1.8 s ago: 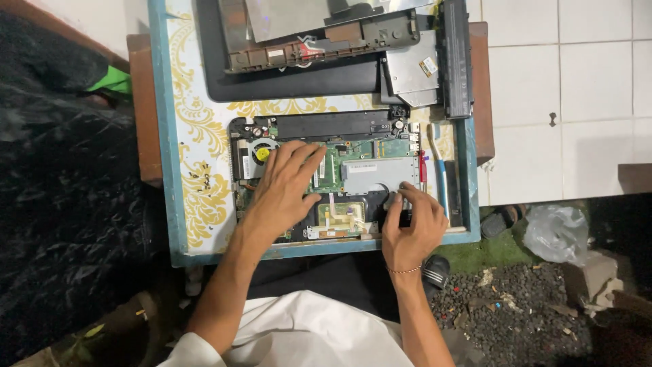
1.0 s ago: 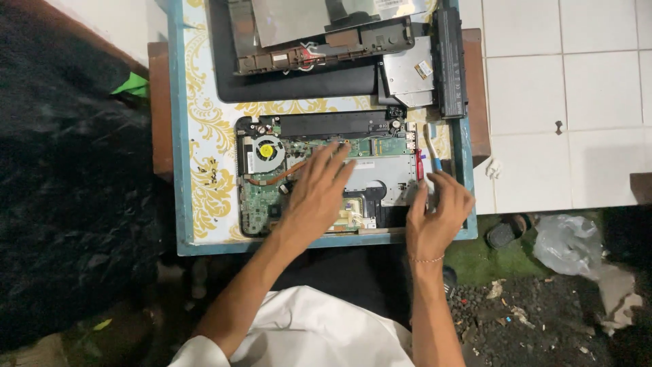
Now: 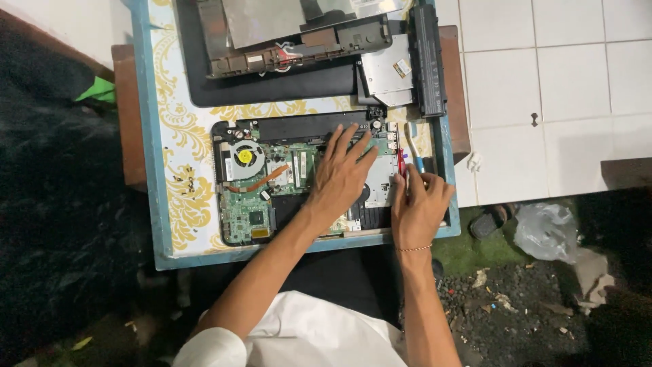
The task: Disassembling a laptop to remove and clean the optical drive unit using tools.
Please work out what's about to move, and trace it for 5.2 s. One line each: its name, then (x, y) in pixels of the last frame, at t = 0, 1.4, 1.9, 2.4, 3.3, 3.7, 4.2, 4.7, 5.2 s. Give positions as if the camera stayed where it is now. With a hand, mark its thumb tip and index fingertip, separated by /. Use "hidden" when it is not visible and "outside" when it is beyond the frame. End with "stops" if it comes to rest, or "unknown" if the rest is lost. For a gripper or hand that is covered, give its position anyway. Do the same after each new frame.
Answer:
red-handled screwdriver: (401, 160) (418, 168) (394, 157) (394, 153) (378, 152) (397, 145) (421, 145) (427, 149) (431, 152)
left hand: (367, 161)/(377, 147) (364, 154)/(354, 144) (364, 160)/(356, 140) (365, 159)/(355, 139) (366, 155)/(358, 145) (369, 157)/(359, 143) (382, 146)/(367, 109) (398, 118)/(365, 96) (395, 121)/(374, 112)
right hand: (397, 174)/(408, 168) (427, 183)/(428, 178) (409, 165)/(407, 167) (407, 162)/(407, 162) (389, 162)/(385, 149) (404, 157)/(407, 142) (421, 159)/(420, 145) (430, 163)/(427, 149) (425, 159)/(424, 154)

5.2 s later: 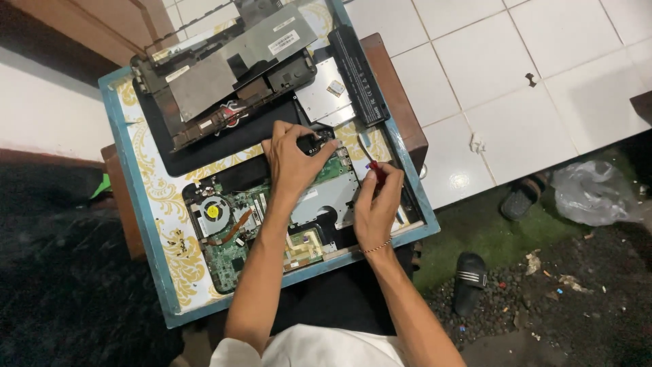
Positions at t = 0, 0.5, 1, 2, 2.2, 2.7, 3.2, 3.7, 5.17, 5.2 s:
red-handled screwdriver: (372, 164) (373, 155) (374, 152) (374, 155) (374, 155) (372, 155) (370, 155) (370, 156) (354, 161) (354, 160)
left hand: (336, 143)/(316, 140) (336, 150)/(316, 137) (335, 151)/(317, 136) (318, 152)/(319, 130) (320, 154)/(319, 131) (322, 161)/(317, 130) (323, 162)/(318, 132) (323, 149)/(319, 132) stops
right hand: (371, 172)/(372, 166) (343, 156)/(359, 166) (345, 153)/(362, 165) (344, 155)/(362, 167) (346, 155)/(361, 167) (343, 155)/(360, 168) (340, 156)/(357, 166) (339, 156)/(357, 168) (335, 159)/(348, 167) (335, 159)/(348, 167)

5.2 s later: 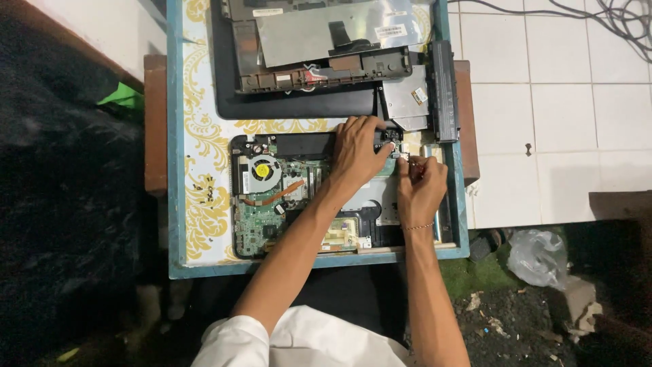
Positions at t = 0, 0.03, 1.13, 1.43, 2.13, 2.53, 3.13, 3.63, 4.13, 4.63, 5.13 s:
red-handled screwdriver: (419, 167) (419, 167) (423, 128) (423, 126) (414, 128) (416, 129) (424, 127) stops
right hand: (399, 159)/(411, 171) (398, 159)/(411, 171) (401, 135)/(414, 146) (400, 134)/(414, 145) (401, 134)/(410, 142) (404, 137)/(412, 143) (405, 139)/(419, 144) stops

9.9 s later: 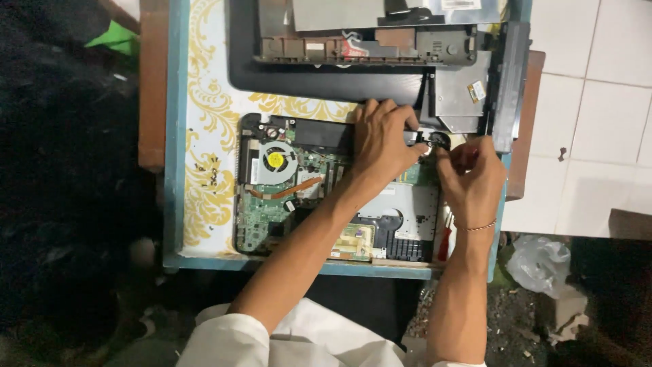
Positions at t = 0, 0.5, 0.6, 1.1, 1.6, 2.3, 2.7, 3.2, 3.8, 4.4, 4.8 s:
red-handled screwdriver: (473, 155) (478, 156) (479, 155) (480, 152) (484, 156) (485, 152) (480, 143) (478, 144) (472, 154) (439, 207) (430, 197)
left hand: (423, 150)/(414, 128) (414, 142)/(408, 131) (413, 144)/(408, 133) (410, 144)/(407, 131) (421, 146)/(412, 135) (437, 151)/(420, 131) (434, 148)/(421, 131) (434, 155)/(422, 140) (411, 189)/(403, 141) (280, 218)/(255, 190) (281, 207)/(256, 175)
right hand: (441, 151)/(462, 160) (442, 156)/(463, 158) (441, 157)/(462, 158) (438, 158)/(463, 160) (454, 149)/(466, 160) (461, 144)/(478, 161) (454, 147)/(474, 163) (444, 149)/(471, 166) (445, 157)/(461, 166) (429, 198)/(443, 210) (415, 190)/(434, 199)

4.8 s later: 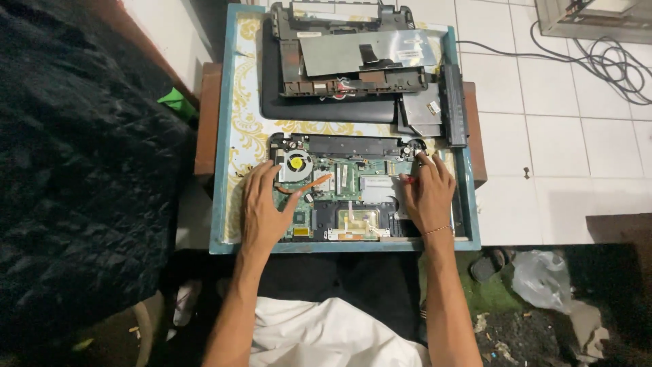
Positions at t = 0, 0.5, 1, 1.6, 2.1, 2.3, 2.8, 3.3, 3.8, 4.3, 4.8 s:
red-handled screwdriver: (412, 180) (421, 175) (427, 172) (441, 167) (443, 164) (446, 163) (440, 162) (441, 164) (440, 166) (437, 168) (429, 173)
silver optical drive: (423, 108) (423, 108) (423, 108) (423, 108) (423, 108) (423, 108) (425, 110) (431, 111) (422, 118) (367, 135) (334, 134)
left hand: (300, 191)/(281, 167) (298, 191)/(279, 165) (301, 189)/(282, 165) (407, 133)/(393, 116) (421, 125)/(411, 99) (423, 121)/(421, 99) (414, 105)/(420, 77) (431, 136)/(419, 88) (432, 123)/(434, 53) (349, 91)/(363, 39) (285, 115)/(329, 97)
right hand: (399, 177)/(415, 183) (401, 168)/(421, 170) (406, 169)/(426, 172) (426, 162)/(437, 172) (429, 159)/(439, 167) (431, 159)/(441, 167) (429, 159)/(437, 166) (429, 158)/(436, 167) (430, 160)/(438, 167) (425, 158)/(433, 164) (415, 164)/(426, 169)

